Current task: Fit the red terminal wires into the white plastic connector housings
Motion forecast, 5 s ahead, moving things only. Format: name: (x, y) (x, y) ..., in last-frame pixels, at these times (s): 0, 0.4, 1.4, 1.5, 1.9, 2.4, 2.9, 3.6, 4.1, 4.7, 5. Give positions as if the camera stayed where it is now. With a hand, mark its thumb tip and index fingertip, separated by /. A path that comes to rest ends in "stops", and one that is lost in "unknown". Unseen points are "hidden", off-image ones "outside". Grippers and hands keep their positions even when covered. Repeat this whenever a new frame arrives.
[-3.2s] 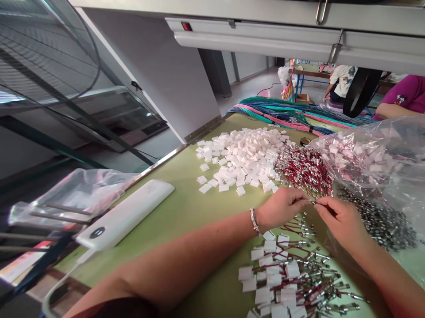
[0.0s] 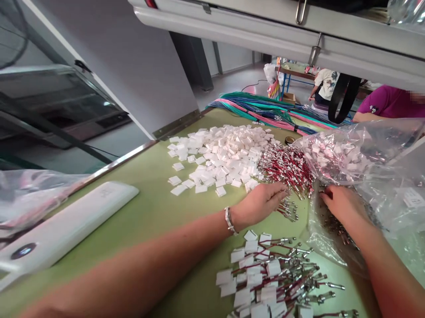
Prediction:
red terminal wire: hidden hidden hidden hidden hidden hidden hidden hidden (269, 188) (282, 190) (279, 196)
left hand: (209, 194)/(208, 204) (211, 197)/(208, 207) (203, 182)/(211, 183) (200, 179)/(208, 181) (204, 188)/(205, 196) (211, 201)/(209, 211) (210, 205)/(207, 217) (201, 197)/(206, 203) (169, 190)/(173, 190) (204, 189)/(206, 188) (207, 193)/(208, 192)
right hand: (247, 194)/(250, 199) (239, 195)/(239, 199) (219, 208)/(218, 212) (231, 205)/(230, 209) (251, 200)/(253, 205) (231, 202)/(225, 198) (219, 209)/(214, 213) (220, 205)/(217, 198) (219, 205)/(216, 207) (218, 203)/(215, 208) (214, 206)/(215, 218)

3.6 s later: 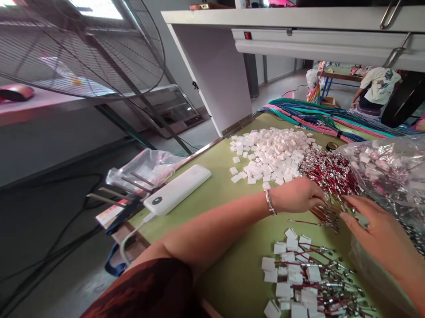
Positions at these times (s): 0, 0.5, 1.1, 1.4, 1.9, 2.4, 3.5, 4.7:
white connector housing: hidden hidden (339, 205) (342, 211) (345, 222) (318, 245) hidden hidden
white connector housing: hidden hidden hidden hidden hidden hidden (297, 206) (301, 215)
red terminal wire: hidden (332, 209) (353, 216) (348, 222) (351, 228) (327, 250) hidden hidden
red terminal wire: hidden hidden hidden hidden hidden hidden (335, 218) (322, 228)
left hand: (242, 202)/(246, 210) (208, 189)/(212, 190) (245, 194)/(247, 194) (249, 200)/(249, 198) (251, 213)/(253, 214) (223, 180)/(224, 180) (206, 206)/(210, 204) (218, 218)/(220, 210)
right hand: (263, 215)/(258, 207) (261, 215)/(256, 216) (261, 212)/(254, 216) (256, 215)/(254, 227) (251, 219)/(256, 235) (242, 246)/(254, 266) (245, 219)/(248, 234) (239, 225)/(240, 240)

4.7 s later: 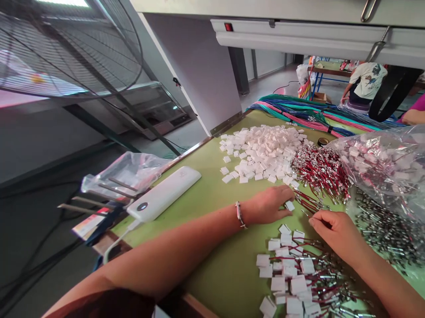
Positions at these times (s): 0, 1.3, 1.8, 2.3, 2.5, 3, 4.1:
white connector housing: (290, 206) (294, 212) (295, 229) (302, 214) (302, 214) (302, 214) hidden
white connector housing: hidden hidden hidden hidden (293, 178) (295, 197) (296, 205)
red terminal wire: (308, 216) (301, 217) (301, 231) hidden hidden hidden hidden
red terminal wire: hidden hidden hidden hidden hidden (311, 196) (301, 208)
left hand: (212, 214)/(213, 206) (228, 227)/(222, 217) (211, 177)/(208, 174) (205, 182)/(211, 183) (212, 188)/(219, 188) (222, 203)/(224, 199) (229, 212)/(225, 210)
right hand: (231, 220)/(233, 233) (230, 222)/(230, 234) (229, 235)/(227, 244) (230, 203)/(231, 206) (236, 199)/(236, 203) (241, 205)/(239, 209) (228, 212)/(231, 226)

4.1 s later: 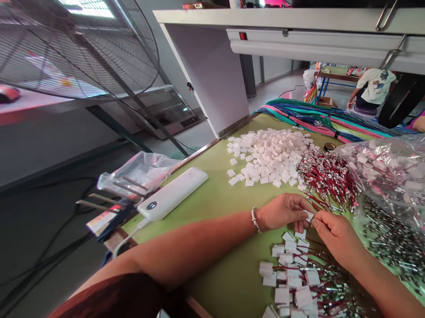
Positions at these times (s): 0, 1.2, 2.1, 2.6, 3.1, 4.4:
white connector housing: (308, 216) (298, 231) (298, 231) (298, 231) hidden hidden
white connector housing: hidden hidden (302, 200) (308, 212) (294, 222) (300, 231)
red terminal wire: (314, 219) (312, 240) (312, 240) hidden hidden hidden
red terminal wire: hidden (315, 202) (311, 210) (315, 214) (301, 226) hidden
left hand: (236, 219)/(231, 217) (217, 191)/(218, 193) (225, 198)/(228, 197) (232, 215)/(229, 209) (216, 191)/(213, 185) (212, 195)/(219, 188)
right hand: (235, 219)/(238, 234) (246, 209)/(246, 209) (240, 215)/(239, 227) (239, 219)/(242, 232) (233, 230)/(235, 243) (243, 213)/(240, 216)

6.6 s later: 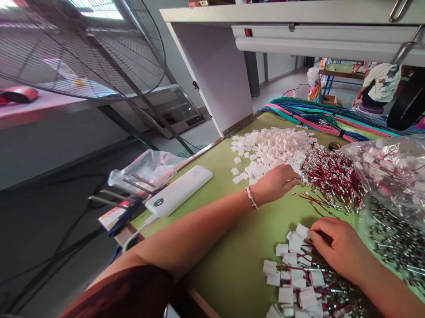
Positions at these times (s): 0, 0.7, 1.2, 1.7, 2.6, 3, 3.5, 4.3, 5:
white connector housing: hidden (299, 183) (308, 200) (310, 206) (306, 211) stops
white connector housing: hidden hidden hidden hidden hidden hidden (296, 170) (301, 188) (306, 201)
red terminal wire: hidden (321, 205) (320, 206) (317, 209) (314, 214) (317, 222) stops
left hand: (222, 188)/(224, 190) (218, 187)/(222, 188) (232, 200)/(231, 199) (237, 202)/(227, 209) (230, 200)/(220, 201) (212, 179)/(212, 179) (216, 178)/(220, 172) (226, 197)/(229, 190) (229, 207)/(236, 202)
right hand: (236, 226)/(237, 236) (246, 212)/(245, 215) (248, 212)/(247, 217) (246, 215)/(242, 218) (240, 221)/(239, 228) (243, 206)/(243, 207) (253, 207)/(253, 213) (251, 211)/(244, 208) (246, 217)/(244, 226)

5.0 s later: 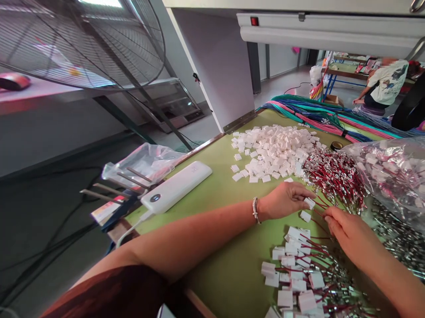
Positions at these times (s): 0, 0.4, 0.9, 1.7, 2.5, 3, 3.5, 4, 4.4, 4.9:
white connector housing: (309, 203) (312, 205) (313, 209) (305, 214) (305, 214) (305, 214) hidden hidden hidden hidden
white connector housing: hidden (294, 180) (294, 180) (294, 180) (303, 187) (309, 197) (315, 202) (319, 208) (311, 205) (308, 215)
red terminal wire: (321, 207) (320, 207) (320, 210) (320, 229) (320, 229) hidden hidden hidden hidden hidden
red terminal wire: hidden hidden hidden (321, 202) (325, 204) (317, 211) (322, 213) (325, 213) (315, 209) (320, 228)
left hand: (231, 208)/(237, 203) (236, 210)/(234, 205) (236, 215)/(234, 210) (210, 183)/(208, 182) (218, 189)/(227, 183) (232, 190)/(226, 197) (233, 193)/(227, 200) (235, 208)/(230, 211) (237, 210)/(230, 214) (198, 179)/(200, 177)
right hand: (247, 218)/(245, 226) (242, 213)/(240, 218) (241, 215)/(239, 223) (238, 214)/(235, 220) (248, 210)/(245, 213) (239, 215)/(247, 234) (240, 214)/(240, 227) (241, 214)/(249, 230) (239, 217)/(242, 232) (245, 206)/(245, 207)

